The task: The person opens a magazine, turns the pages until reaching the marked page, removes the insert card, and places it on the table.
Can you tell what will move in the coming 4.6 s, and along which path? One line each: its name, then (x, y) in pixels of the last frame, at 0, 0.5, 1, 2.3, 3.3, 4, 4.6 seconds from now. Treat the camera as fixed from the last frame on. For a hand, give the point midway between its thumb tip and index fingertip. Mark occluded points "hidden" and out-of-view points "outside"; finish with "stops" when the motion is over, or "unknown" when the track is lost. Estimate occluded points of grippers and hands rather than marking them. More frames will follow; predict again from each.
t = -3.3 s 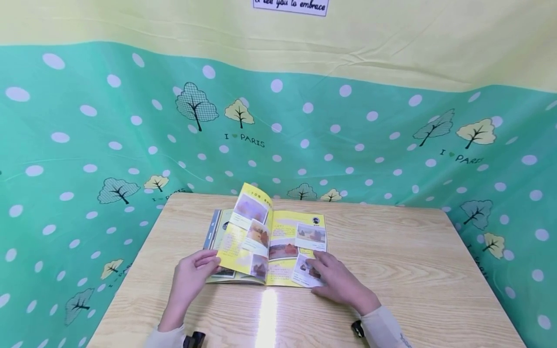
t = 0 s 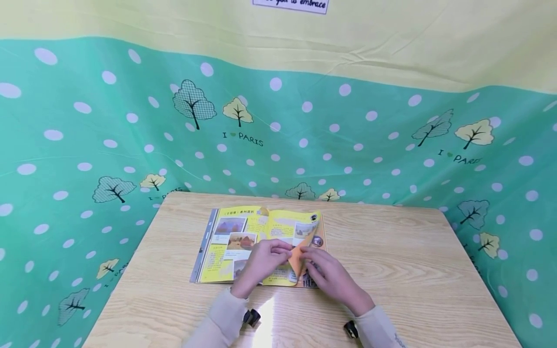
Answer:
left hand: (289, 253) (251, 249) (205, 259) (194, 269) (214, 258) (268, 250) (283, 255)
right hand: (300, 263) (302, 268) (301, 279) (305, 277) (310, 260) (300, 261) (296, 264)

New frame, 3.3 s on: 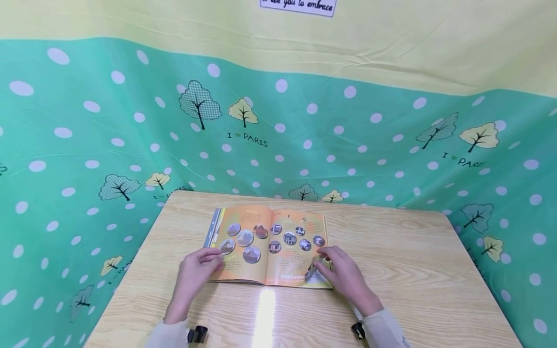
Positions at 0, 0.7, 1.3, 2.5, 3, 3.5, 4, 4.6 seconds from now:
left hand: (217, 257) (271, 250) (286, 255) (201, 264) (197, 266) (197, 265) (216, 256) (268, 250)
right hand: (313, 261) (303, 262) (299, 265) (300, 278) (302, 280) (311, 269) (316, 263) (304, 264)

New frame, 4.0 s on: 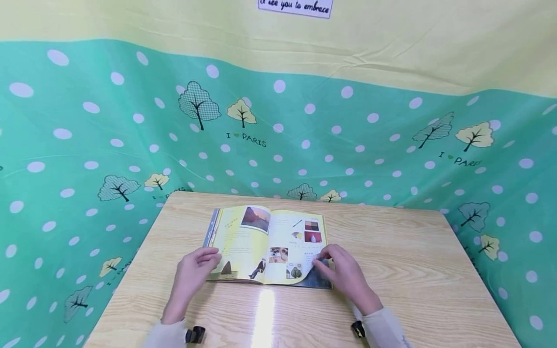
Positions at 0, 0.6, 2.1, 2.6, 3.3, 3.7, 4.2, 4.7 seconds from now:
left hand: (215, 255) (267, 249) (211, 255) (197, 262) (196, 260) (223, 251) (272, 248) (291, 255)
right hand: (314, 262) (303, 263) (298, 277) (302, 278) (315, 267) (319, 260) (309, 258) (304, 257)

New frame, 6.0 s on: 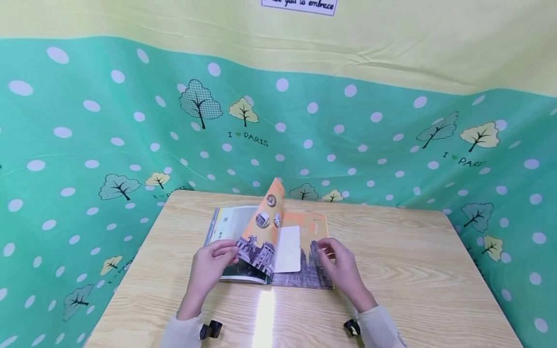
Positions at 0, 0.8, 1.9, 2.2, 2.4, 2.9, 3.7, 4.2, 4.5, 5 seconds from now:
white insert card: (285, 249) (285, 249) (285, 249) (285, 249) (284, 250) (280, 250) (276, 244) (274, 243) (275, 243) (293, 243)
left hand: (233, 249) (205, 256) (191, 267) (190, 268) (190, 269) (191, 269) (192, 269) (193, 270) (193, 269) (198, 267)
right hand: (316, 249) (313, 251) (308, 252) (304, 254) (303, 253) (300, 250) (292, 247) (287, 246) (287, 247) (307, 245)

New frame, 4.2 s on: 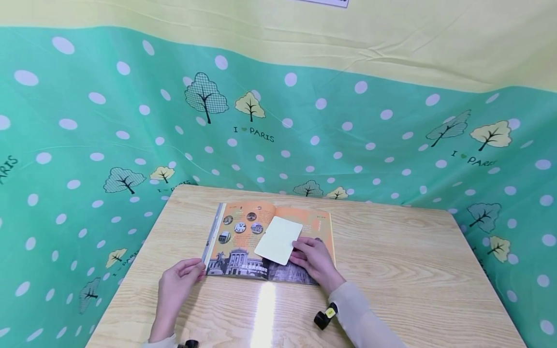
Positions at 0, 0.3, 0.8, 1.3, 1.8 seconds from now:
white insert card: (278, 240) (279, 240) (297, 241) (343, 246) (389, 255)
right hand: (291, 243) (291, 244) (311, 243) (357, 246) (405, 257)

